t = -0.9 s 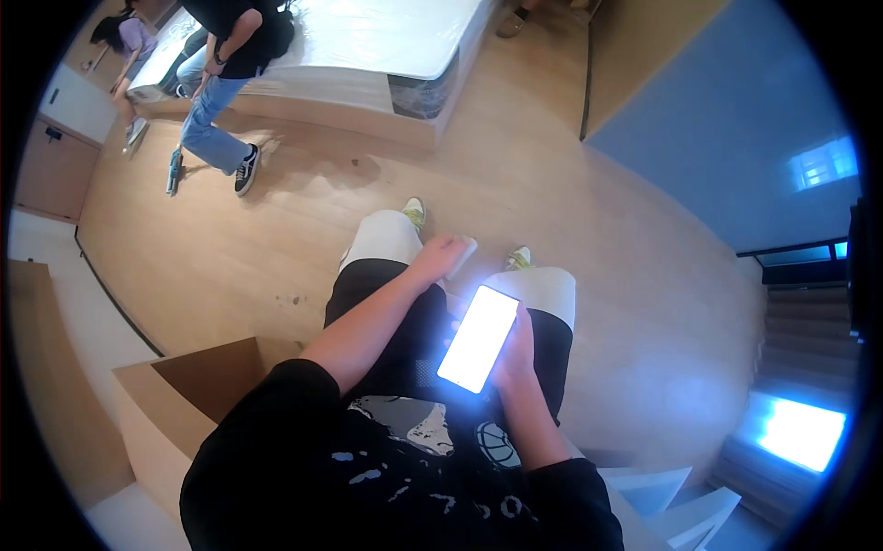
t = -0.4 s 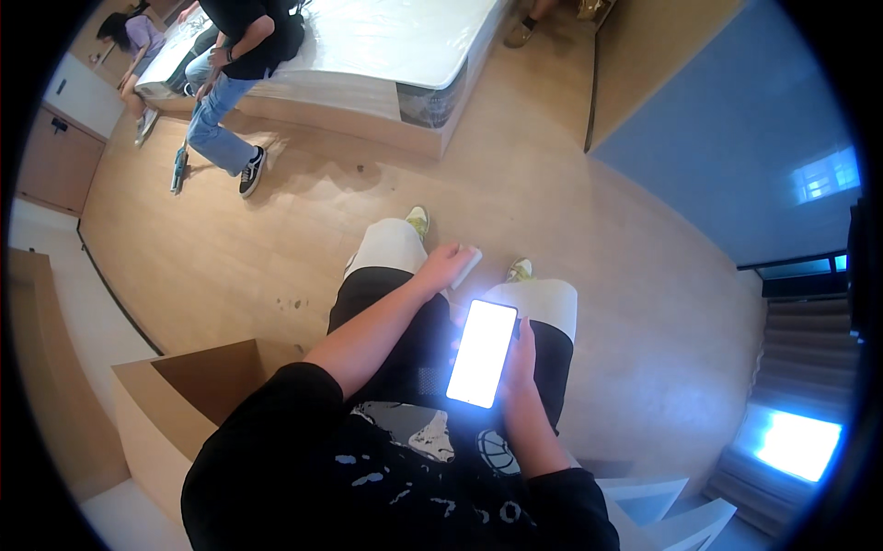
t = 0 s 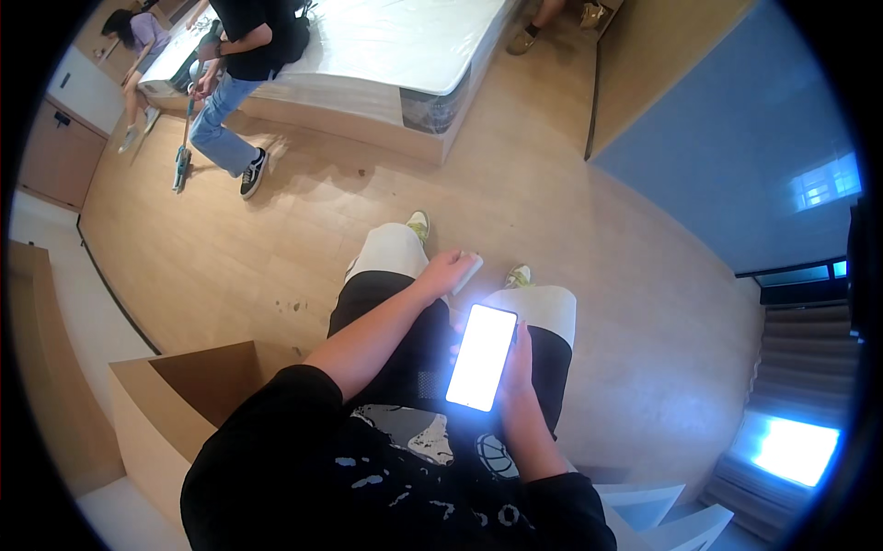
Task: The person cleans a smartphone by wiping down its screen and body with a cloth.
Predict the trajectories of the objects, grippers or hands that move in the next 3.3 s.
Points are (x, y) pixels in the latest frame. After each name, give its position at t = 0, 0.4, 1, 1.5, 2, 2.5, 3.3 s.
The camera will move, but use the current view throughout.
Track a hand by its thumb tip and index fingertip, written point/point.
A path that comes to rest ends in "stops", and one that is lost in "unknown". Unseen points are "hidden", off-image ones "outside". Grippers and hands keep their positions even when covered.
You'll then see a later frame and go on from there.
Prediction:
black smartphone: (481, 358) (484, 360) (483, 358) (480, 360) (482, 363) (479, 364) (386, 369)
small light gray cloth: (469, 271) (469, 273) (467, 272) (464, 312) (460, 321) (451, 316) (361, 347)
left hand: (474, 255)/(467, 269) (474, 256)/(468, 269) (472, 255)/(467, 267) (471, 296)/(476, 305) (466, 310)/(477, 314) (441, 326)/(449, 320) (354, 358)/(358, 327)
right hand: (518, 317)/(475, 311) (518, 320)/(478, 314) (520, 319)/(479, 310) (516, 329)/(463, 325) (516, 340)/(463, 334) (522, 341)/(461, 329) (389, 361)/(388, 323)

